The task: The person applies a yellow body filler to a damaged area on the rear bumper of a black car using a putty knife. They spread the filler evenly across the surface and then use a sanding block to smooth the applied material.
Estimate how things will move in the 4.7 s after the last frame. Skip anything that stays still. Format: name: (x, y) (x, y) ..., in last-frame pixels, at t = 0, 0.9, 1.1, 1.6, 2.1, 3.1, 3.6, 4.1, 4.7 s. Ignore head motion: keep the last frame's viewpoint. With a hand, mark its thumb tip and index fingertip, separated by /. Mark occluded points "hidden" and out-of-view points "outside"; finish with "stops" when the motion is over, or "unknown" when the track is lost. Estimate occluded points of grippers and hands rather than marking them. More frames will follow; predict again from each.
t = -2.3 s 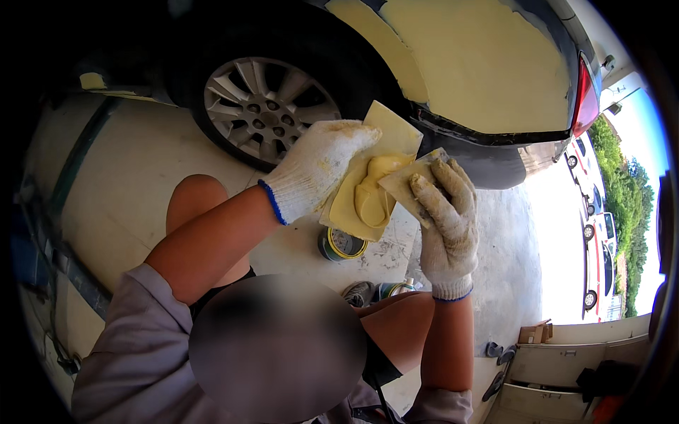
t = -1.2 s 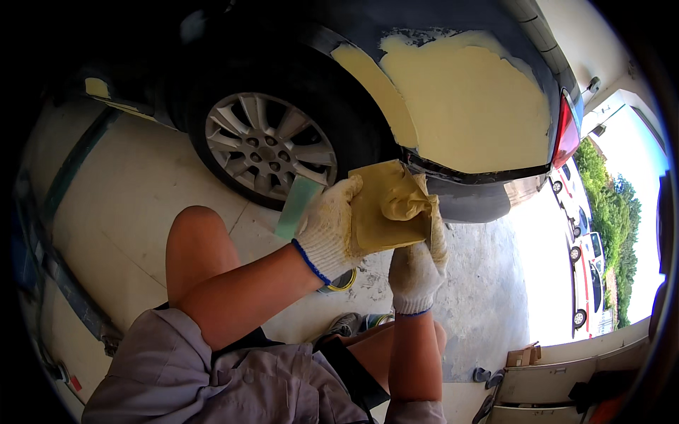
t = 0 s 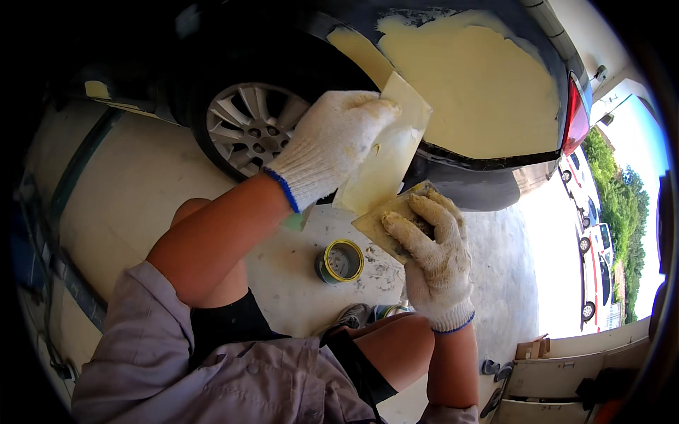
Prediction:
large rectangular filler mixing plate: (387, 148) (386, 183) (377, 130) (370, 174) (350, 200) (347, 209) (357, 188) (354, 191) (358, 194)
small metal putty knife: (390, 220) (393, 249) (420, 219) (404, 212) (418, 199) (411, 163) (423, 218) (379, 249) (384, 247)
left hand: (379, 105)/(388, 121) (372, 143)/(393, 148) (352, 125)/(362, 111) (351, 197)/(365, 180) (339, 175)/(360, 169) (359, 179)/(369, 209) (340, 149)/(364, 156) (358, 155)/(366, 166) (367, 160)/(372, 171)
right hand: (405, 244)/(394, 218) (408, 228)/(392, 216) (434, 231)/(420, 219) (414, 229)/(404, 220) (435, 219)/(423, 201) (425, 170)/(409, 161) (414, 234)/(427, 216) (390, 270)/(382, 248) (394, 267)/(385, 244)

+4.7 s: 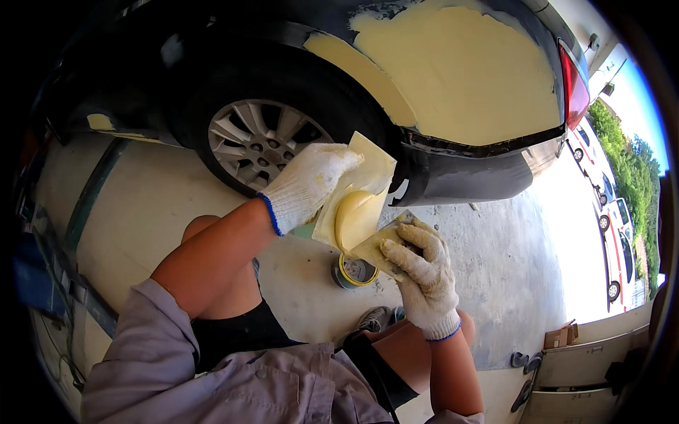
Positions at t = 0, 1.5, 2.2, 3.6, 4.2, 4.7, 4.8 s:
large rectangular filler mixing plate: (355, 194) (362, 183) (343, 110) (307, 86) (340, 104) (360, 96) (363, 92)
small metal putty knife: (386, 245) (404, 227) (470, 140) (477, 119) (503, 75) (426, 132) (407, 126)
left hand: (360, 158)/(368, 169) (354, 144)/(369, 153) (313, 85)/(343, 83) (268, 80)/(277, 73) (308, 92)/(315, 84) (331, 96)/(337, 89) (337, 98)/(344, 90)
right hand: (399, 265)/(386, 242) (412, 245)/(402, 223) (471, 190)/(474, 147) (479, 143)/(488, 120) (492, 88)/(506, 71) (422, 160)/(429, 130) (401, 163)/(405, 128)

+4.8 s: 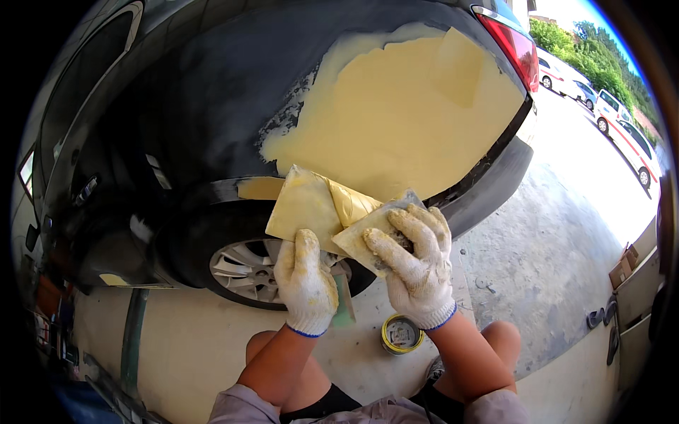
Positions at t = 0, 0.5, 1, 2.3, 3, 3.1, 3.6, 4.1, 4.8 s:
large rectangular filler mixing plate: (320, 212) (257, 229) (253, 249) (245, 228) (255, 238) (253, 240) (312, 227) (260, 232) (275, 247)
small metal putty knife: (376, 231) (448, 56) (403, 62) (434, 63) (340, 135) (334, 157) (363, 246) (462, 86) (379, 162)
left hand: (299, 236)/(303, 218) (226, 248)/(226, 228) (219, 267)/(222, 246) (212, 251)/(217, 232) (223, 257)/(228, 238) (222, 258)/(228, 239) (291, 248)/(302, 230) (224, 254)/(229, 234) (237, 265)/(245, 244)
right hand: (389, 266)/(372, 241) (462, 84)/(458, 58) (410, 89)/(412, 60) (450, 88)/(444, 60) (352, 165)/(338, 127) (358, 189)/(339, 149) (382, 271)/(354, 253) (473, 112)/(470, 83) (382, 191)/(379, 156)

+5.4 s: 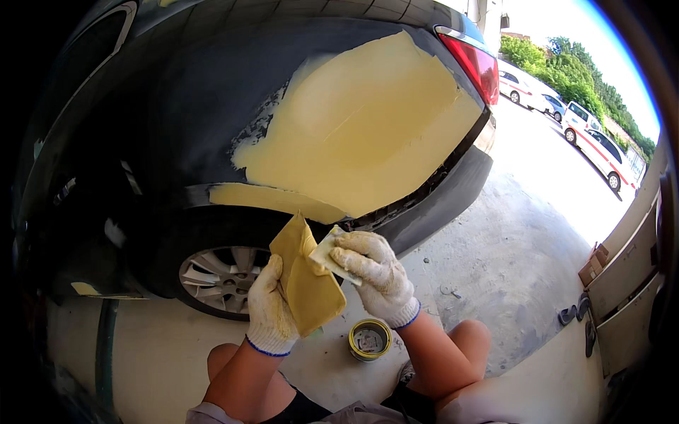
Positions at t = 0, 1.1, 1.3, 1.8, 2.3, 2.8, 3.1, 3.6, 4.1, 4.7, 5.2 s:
large rectangular filler mixing plate: (307, 276) (328, 260) (327, 258) (320, 265) (318, 270) (286, 282) (260, 261) (272, 266) (257, 271) (251, 279) (237, 295)
small metal putty knife: (333, 254) (467, 91) (439, 120) (423, 117) (346, 209) (346, 261) (336, 267) (409, 121) (410, 67) (319, 100) (282, 253)
left hand: (268, 255)/(294, 240) (269, 268)/(281, 266) (269, 271)/(280, 267) (265, 281)/(276, 269) (252, 261)/(274, 245) (261, 259)/(287, 245) (265, 279)/(268, 260) (262, 269)/(275, 270) (247, 278)/(261, 276) (243, 291)/(257, 279) (240, 273)/(262, 257)
right hand: (348, 274)/(335, 257) (467, 111)/(473, 96) (446, 134)/(449, 115) (423, 133)/(430, 115) (353, 237)/(353, 206) (365, 274)/(353, 253) (347, 272)/(341, 254) (407, 132)/(406, 109) (421, 82)/(419, 61) (336, 131)/(326, 94) (301, 272)/(281, 251)

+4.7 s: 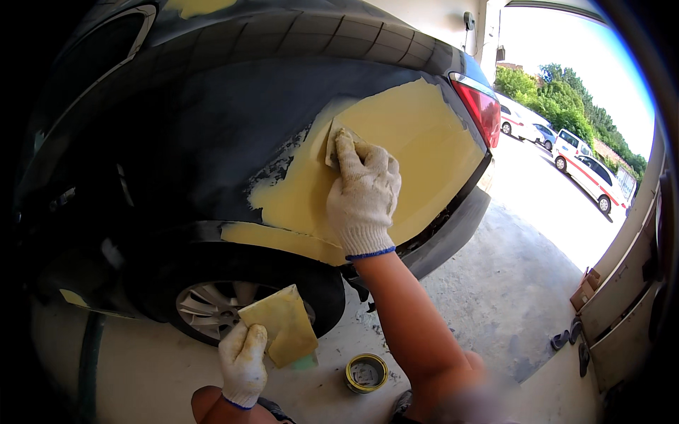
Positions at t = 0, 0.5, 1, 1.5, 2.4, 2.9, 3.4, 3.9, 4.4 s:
large rectangular filler mixing plate: (279, 325) (262, 338) (255, 337) (178, 274) (232, 253) (232, 253) (232, 253) (232, 253) hidden
small metal putty knife: (336, 144) (300, 297) (331, 312) (220, 240) hidden hidden hidden hidden hidden
long green flexible spreader: (303, 360) (303, 360) (303, 360) (303, 360) (305, 345) (318, 366) (232, 410) (350, 352) (472, 154)
left hand: (254, 329)/(266, 316) (249, 309)/(271, 295) (242, 303)/(260, 294) (188, 234)/(199, 245) (298, 350)/(289, 350) (302, 358)/(305, 345) (133, 397)/(121, 348) (330, 358)/(332, 347) (399, 145)/(427, 134)
right hand: (350, 177)/(343, 139) (316, 314)/(301, 295) (341, 319)/(331, 302) (231, 241)/(229, 237) (330, 358)/(340, 346) (284, 372)/(315, 301) outside/(297, 344) (370, 366)/(366, 327) (450, 193)/(457, 160)

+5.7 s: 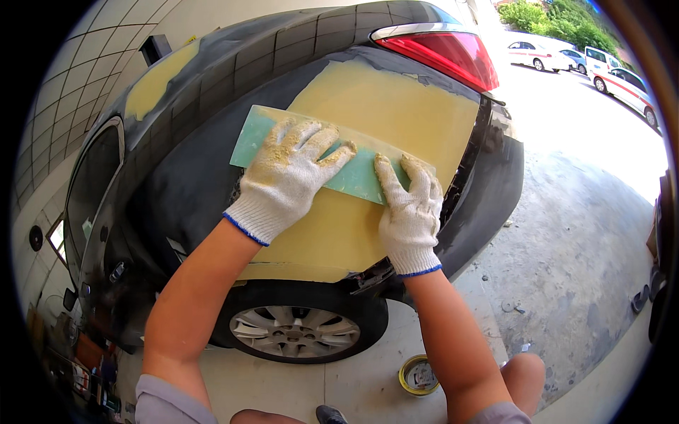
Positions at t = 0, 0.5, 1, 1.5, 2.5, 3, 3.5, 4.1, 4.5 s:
long green flexible spreader: (335, 159) (298, 230) (338, 131) (381, 90) (287, 245) (349, 135) (384, 91) (316, 203) (280, 255)
left hand: (318, 168)/(347, 147) (282, 244)/(306, 223) (328, 151)/(357, 120) (364, 105)/(389, 81) (257, 256)/(284, 238) (333, 153)/(364, 127) (365, 99)/(400, 81) (291, 216)/(323, 200) (261, 271)/(287, 248)
right hand: (397, 201)/(380, 164) (360, 264)/(339, 232) (418, 175)/(396, 133) (445, 131)/(421, 94) (343, 277)/(318, 248) (424, 183)/(404, 142) (450, 135)/(427, 98) (376, 244)/(355, 214) (355, 290)/(327, 258)

